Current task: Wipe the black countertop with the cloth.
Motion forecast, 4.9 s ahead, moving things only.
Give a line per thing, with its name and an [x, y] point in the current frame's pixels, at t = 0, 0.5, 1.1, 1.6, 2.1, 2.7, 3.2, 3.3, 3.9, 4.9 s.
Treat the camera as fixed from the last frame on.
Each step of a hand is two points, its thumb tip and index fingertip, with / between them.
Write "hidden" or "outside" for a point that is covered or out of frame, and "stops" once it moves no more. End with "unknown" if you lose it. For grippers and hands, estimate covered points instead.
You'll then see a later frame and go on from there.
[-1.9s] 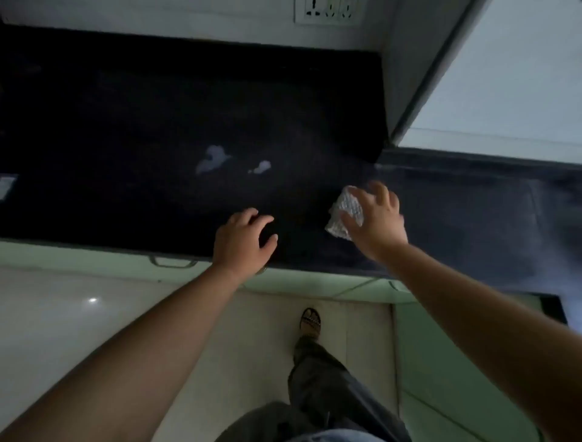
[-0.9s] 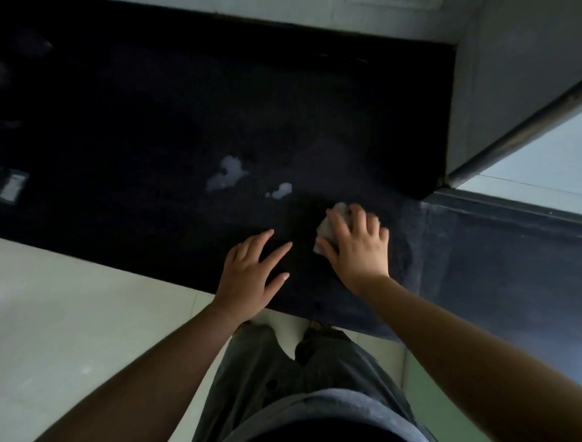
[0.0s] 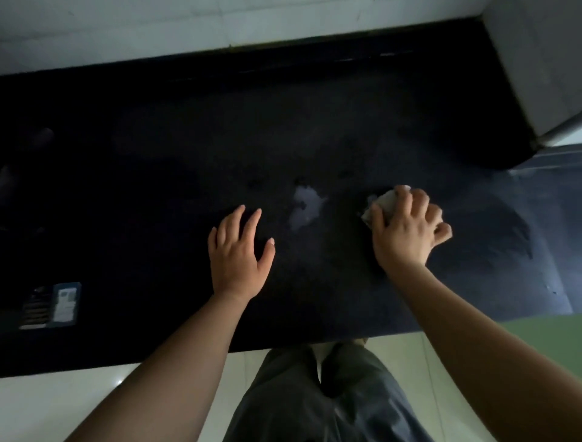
grey cleaning cloth: [386, 206] [344, 193] [353, 214] [350, 194] [338, 203] [342, 224] [291, 259] [313, 230] [315, 209] [253, 218]
left hand: [268, 240]/[256, 214] [270, 239]/[258, 212] [270, 239]/[258, 213] [269, 240]/[258, 213] [269, 238]/[257, 211] [255, 242]/[251, 217] [193, 248]/[192, 220] stops
right hand: [377, 206]/[400, 188] [334, 197]/[358, 180] [347, 218]/[360, 199] [344, 200]/[355, 181] [336, 210]/[340, 189] [338, 230]/[347, 209] [283, 264]/[301, 242] [307, 230]/[329, 214] [309, 205]/[334, 196] [252, 224]/[254, 202]

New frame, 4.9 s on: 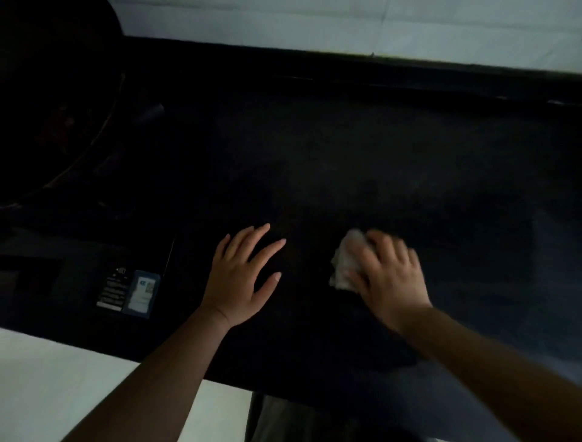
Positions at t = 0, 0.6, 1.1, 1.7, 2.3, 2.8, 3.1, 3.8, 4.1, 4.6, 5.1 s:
grey cleaning cloth: [350, 260] [300, 269] [257, 250] [379, 257] [404, 272] [423, 290] [363, 325] outside outside outside outside
left hand: [278, 271]/[281, 239] [207, 270]/[200, 243] [207, 271]/[200, 244] [303, 319]/[291, 285] [306, 334]/[294, 295] [305, 336]/[294, 299] [290, 372]/[277, 333] outside outside outside outside
right hand: [348, 268]/[354, 241] [301, 278]/[304, 251] [248, 260]/[255, 233] [370, 266]/[380, 239] [396, 278]/[408, 250] [408, 296]/[425, 268] [352, 339]/[358, 300] outside outside outside outside

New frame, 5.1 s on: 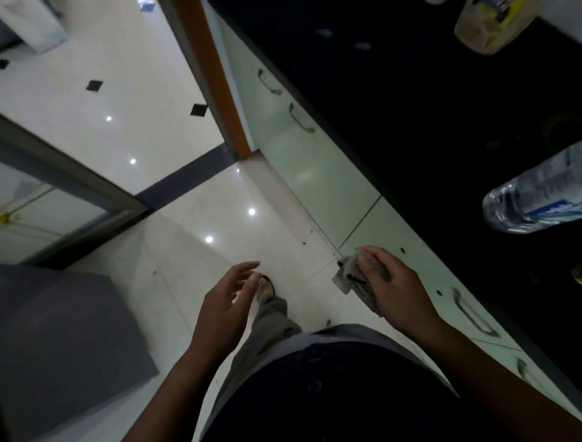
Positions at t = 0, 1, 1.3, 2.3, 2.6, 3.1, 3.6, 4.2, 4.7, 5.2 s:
grey cleaning cloth: [358, 279] [361, 47] [381, 44] [389, 39] [351, 47] [348, 35] [338, 37] [305, 24] [300, 12] [315, 3]
left hand: [257, 276]/[264, 266] [297, 18]/[301, 20] [325, 10]/[330, 11] [320, 18]/[336, 9] [316, 19]/[330, 9] [288, 43]/[297, 28] [284, 40]/[297, 26] [268, 3]/outside stops
right hand: [361, 255]/[353, 251] [371, 28]/[369, 36] [391, 27]/[397, 37] [392, 33]/[402, 40] [345, 47]/[360, 43] [349, 30]/[358, 30] [335, 33]/[346, 32] [301, 19]/[314, 22] [296, 6]/[310, 8] outside

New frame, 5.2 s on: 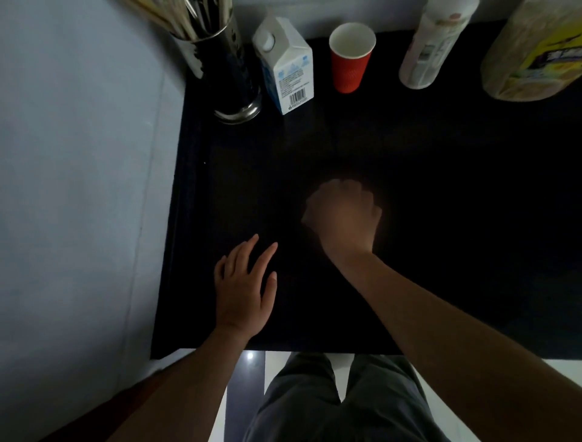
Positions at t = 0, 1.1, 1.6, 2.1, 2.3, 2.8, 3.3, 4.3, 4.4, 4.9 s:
grey cleaning cloth: [320, 208] [367, 159] [457, 134] [548, 164] [528, 190] [478, 229] [393, 277] [318, 259] [332, 280] [518, 393]
left hand: [273, 272]/[272, 244] [305, 226]/[300, 204] [400, 189]/[387, 162] [396, 192]/[385, 164] [401, 196]/[389, 168] [362, 276]/[363, 244] [296, 300]/[299, 270] [289, 298]/[286, 266] [293, 297]/[290, 264] [439, 337]/[439, 297]
right hand: [316, 204]/[325, 189] [364, 157]/[377, 143] [461, 129]/[474, 117] [556, 158]/[567, 148] [526, 193]/[539, 178] [478, 227]/[487, 214] [385, 285]/[397, 264] [308, 264]/[320, 242] [323, 285]/[335, 262] [542, 385]/[529, 356]

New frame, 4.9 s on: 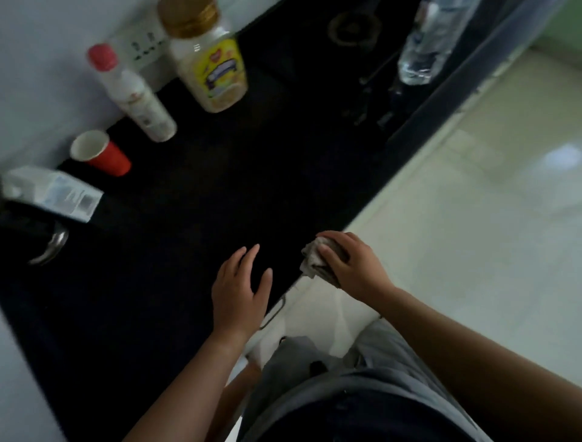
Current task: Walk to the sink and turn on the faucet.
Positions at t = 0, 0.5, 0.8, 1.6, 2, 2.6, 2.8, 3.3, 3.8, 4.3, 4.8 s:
grey cleaning cloth: [321, 260] outside outside outside outside outside outside outside outside outside outside
left hand: [269, 269]/[258, 246] [522, 219]/[521, 213] outside outside outside outside outside outside outside outside outside
right hand: [320, 246]/[315, 235] outside outside outside outside outside outside outside outside outside outside

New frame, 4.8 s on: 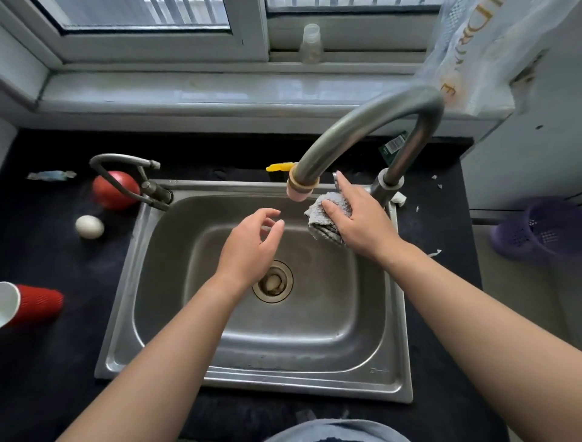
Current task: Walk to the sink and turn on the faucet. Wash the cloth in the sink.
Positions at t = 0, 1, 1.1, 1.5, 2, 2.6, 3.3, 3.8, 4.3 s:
grey cleaning cloth: [326, 217] [293, 247] [290, 248] [292, 247] [284, 239] [289, 262] [290, 257] [299, 258] [294, 254]
metal faucet lever handle: [337, 182] [339, 201] stops
left hand: [281, 222]/[282, 213] [287, 241]/[283, 229] [287, 238]/[280, 229] [276, 224]/[287, 222] [281, 228]/[285, 212] [289, 223]/[290, 232] [279, 234]/[290, 233] [266, 246]/[280, 240] [261, 222]/[269, 231]
right hand: [324, 201]/[336, 169] [294, 229]/[288, 227] [295, 229]/[282, 227] [309, 246]/[303, 231] [284, 250]/[289, 237] [297, 246]/[299, 233] [301, 249]/[301, 244] [314, 222]/[312, 227] [308, 234]/[318, 231]

